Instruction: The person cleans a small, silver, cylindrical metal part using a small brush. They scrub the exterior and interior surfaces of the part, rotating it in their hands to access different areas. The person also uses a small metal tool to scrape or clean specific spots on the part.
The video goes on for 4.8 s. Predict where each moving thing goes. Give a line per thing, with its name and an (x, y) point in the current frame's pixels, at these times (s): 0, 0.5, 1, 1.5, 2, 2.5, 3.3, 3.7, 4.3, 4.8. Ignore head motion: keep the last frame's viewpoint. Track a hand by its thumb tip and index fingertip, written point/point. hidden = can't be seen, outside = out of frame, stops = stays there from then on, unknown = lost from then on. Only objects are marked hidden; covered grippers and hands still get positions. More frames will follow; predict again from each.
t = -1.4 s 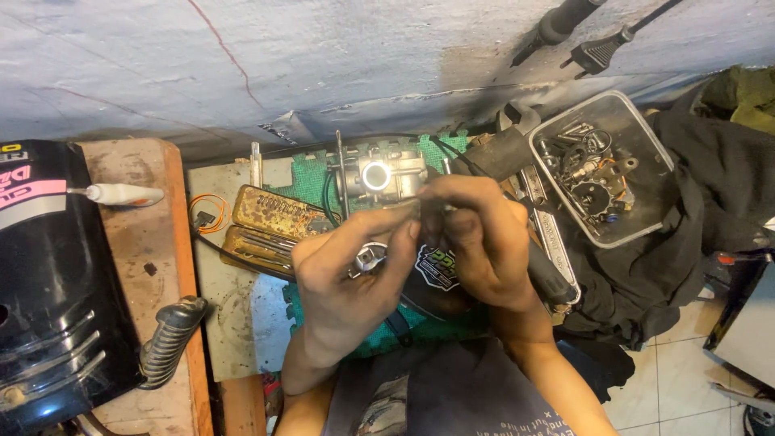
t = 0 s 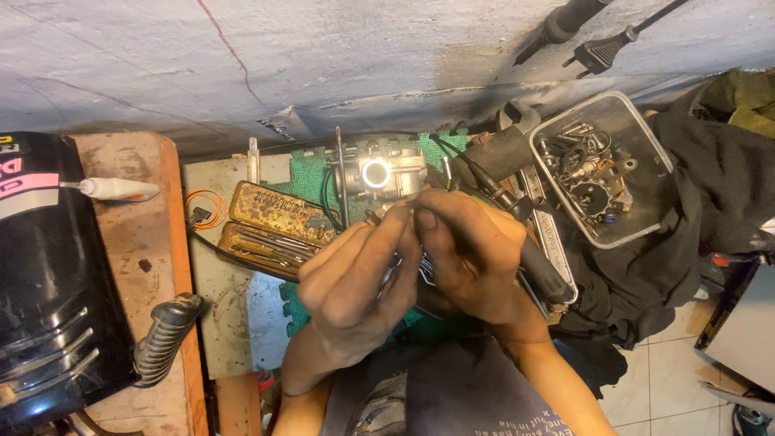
small flat metal scraper blade: hidden hidden (427, 207) (430, 213) hidden hidden (423, 205) (429, 210) (439, 218) (434, 215)
left hand: (410, 222)/(403, 200) (415, 218)/(408, 196) (418, 221)/(415, 199) (419, 222)/(417, 204) (407, 224)/(404, 214) (412, 229)/(409, 205) (410, 212)/(408, 196) (412, 214)/(410, 203) (420, 226)/(419, 213) (421, 217)/(415, 202)
right hand: (422, 210)/(420, 194) (431, 208)/(431, 195) (445, 208)/(438, 200) (442, 214)/(437, 203) (443, 219)/(440, 203) (442, 217)/(437, 204) (437, 204)/(430, 194) (437, 207)/(432, 194) (440, 222)/(448, 189) (439, 216)/(439, 184)

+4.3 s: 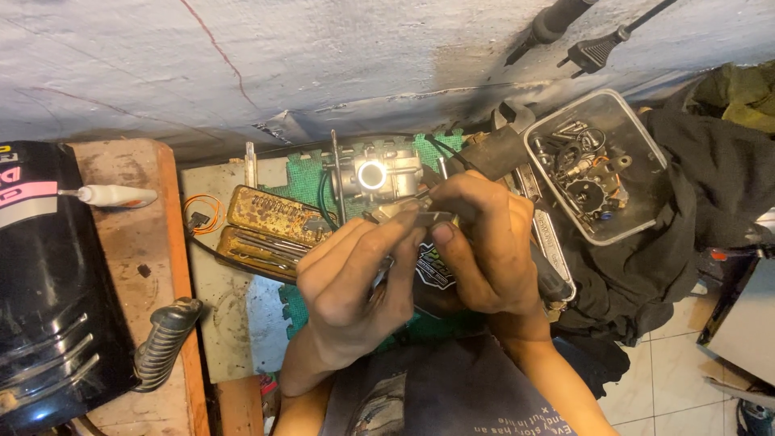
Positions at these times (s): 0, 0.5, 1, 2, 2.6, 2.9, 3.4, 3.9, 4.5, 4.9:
silver cylindrical metal slide: hidden hidden hidden (372, 267) (313, 273) (308, 284) (324, 211) (331, 200) (361, 214) (383, 210)
small flat metal scraper blade: (434, 218) (428, 215) (426, 210) (422, 209) (447, 172) hidden hidden hidden hidden hidden
left hand: (415, 227)/(413, 214) (415, 217)/(409, 203) (418, 217)/(413, 203) (414, 230)/(408, 221) (366, 232)/(364, 212) (374, 250)/(368, 232) (367, 196)/(370, 194) (308, 238)/(334, 181) (355, 249)/(370, 198) (368, 221)/(370, 149)
right hand: (434, 223)/(442, 190) (433, 216)/(432, 184) (429, 212)/(428, 180) (431, 210)/(431, 192) (448, 186)/(450, 175) (380, 215)/(355, 172) (394, 209)/(381, 181) (402, 224)/(405, 217) (397, 219)/(400, 206) (412, 220)/(417, 210)

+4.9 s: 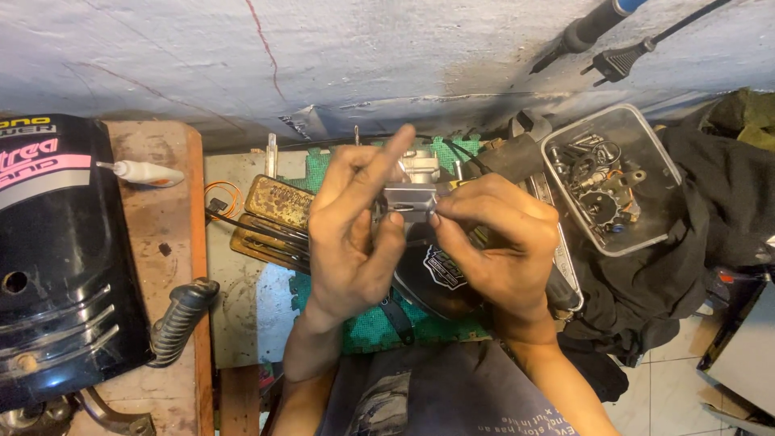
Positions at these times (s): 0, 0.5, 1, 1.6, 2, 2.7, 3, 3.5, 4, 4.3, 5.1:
silver cylindrical metal slide: (409, 202) (418, 199) (407, 202) (409, 201) (418, 210) (420, 178) (418, 185) (425, 196) (417, 195) (404, 198) (408, 216)
left hand: (393, 213)/(402, 143) (402, 207)/(418, 154) (397, 207)/(403, 168) (418, 233)/(409, 147) (426, 239)/(416, 166) (421, 205)/(402, 140) (413, 212)/(403, 147) (422, 220)/(412, 160) (409, 218)/(403, 155) (378, 223)/(387, 159) (404, 260)/(390, 207)
right hand: (434, 215)/(441, 206) (443, 214)/(450, 206) (443, 215)/(447, 199) (446, 231)/(453, 211) (450, 229)/(460, 212) (454, 184)/(454, 177) (445, 200)/(453, 188) (445, 206)/(457, 194) (444, 212)/(455, 199) (445, 221)/(462, 208) (446, 231)/(474, 233)

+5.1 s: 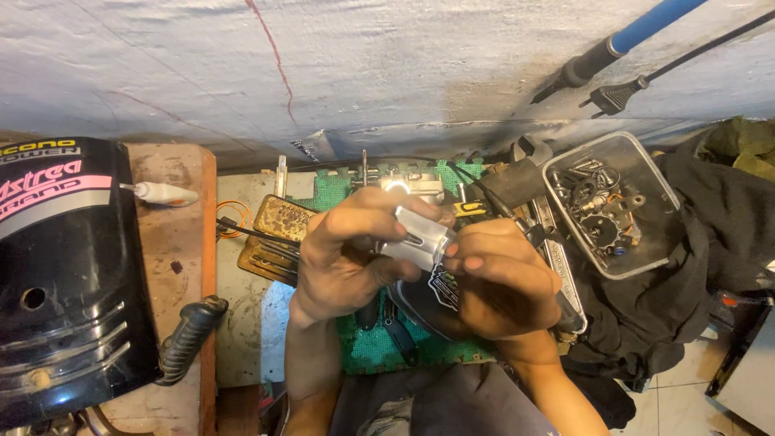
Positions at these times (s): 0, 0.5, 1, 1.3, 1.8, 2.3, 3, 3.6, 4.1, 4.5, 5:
left hand: (411, 280)/(399, 230) (429, 247)/(405, 224) (424, 238)/(405, 217) (441, 252)/(418, 222) (413, 235)/(429, 212) (404, 226)/(408, 206) (420, 246)/(433, 174) (428, 270)/(428, 212) (428, 281)/(431, 215) (438, 263)/(443, 194) (416, 238)/(431, 207)
right hand: (451, 251)/(478, 255) (451, 234)/(475, 226) (451, 241)/(464, 218) (431, 265)/(440, 204) (425, 260)/(443, 215) (440, 241)/(448, 225) (435, 247)/(453, 253) (460, 245)/(453, 246) (452, 260)/(452, 252) (447, 259)/(451, 258) (444, 252)/(454, 250)

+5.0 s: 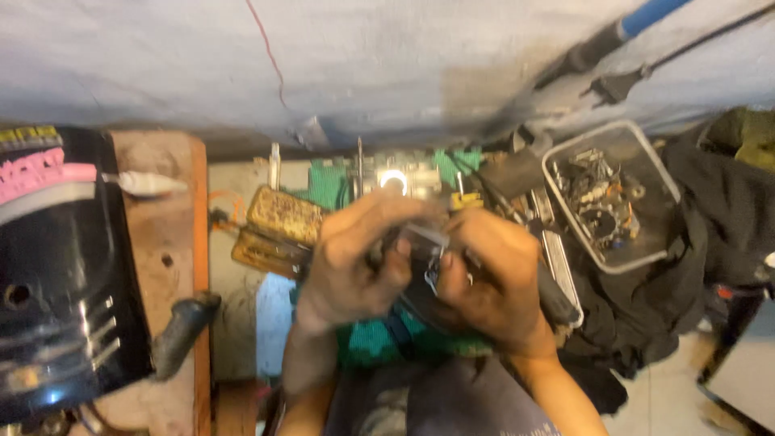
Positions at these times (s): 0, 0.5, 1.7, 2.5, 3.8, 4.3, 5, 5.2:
silver cylindrical metal slide: (423, 242) (420, 240) (413, 218) (397, 211) (402, 255) (411, 255) (418, 273) (411, 271)
thin metal needle: hidden hidden hidden (473, 224) (453, 232) (455, 233) (460, 246) (455, 238)
left hand: (413, 238)/(429, 207) (412, 232)/(426, 203) (429, 231)/(411, 175) (418, 219)/(413, 203) (448, 258)/(451, 221) (450, 248)/(447, 238) (465, 265)/(455, 254) (453, 259)/(442, 253)
right hand: (442, 253)/(452, 250) (436, 259)/(444, 253) (450, 247)/(452, 244) (490, 212)/(475, 213) (472, 216)/(469, 202) (472, 229)/(472, 214) (473, 248)/(470, 239) (477, 242)/(475, 232)

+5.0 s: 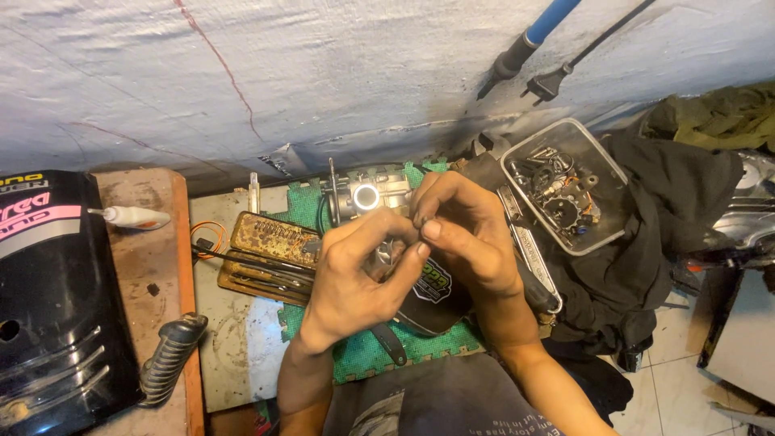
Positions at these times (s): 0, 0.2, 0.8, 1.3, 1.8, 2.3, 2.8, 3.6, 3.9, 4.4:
silver cylindrical metal slide: (383, 258) (377, 258) (348, 229) (378, 261) (352, 223) (352, 234) (349, 247) (364, 248) (354, 262) (353, 257)
thin metal needle: (418, 229) (414, 223) (421, 233) (405, 222) (405, 197) (390, 200) (388, 213) hidden hidden hidden
small flat metal scraper blade: hidden hidden hidden hidden hidden hidden (423, 207) (434, 211) (415, 222) hidden
left hand: (425, 245)/(413, 236) (414, 243)/(404, 239) (359, 249)/(369, 203) (417, 243)/(409, 238) (390, 206)/(400, 187) (395, 219)/(384, 190) (385, 222)/(381, 215) (400, 235)/(401, 233) (386, 230)/(381, 228) (380, 219)/(375, 224)
right hand: (428, 229)/(426, 222) (433, 224)/(432, 216) (432, 212)/(429, 204) (410, 220)/(411, 208) (470, 160)/(473, 146) (399, 235)/(380, 202) (423, 212)/(417, 203) (419, 223)/(420, 211) (421, 220)/(399, 203) (399, 214)/(397, 203)

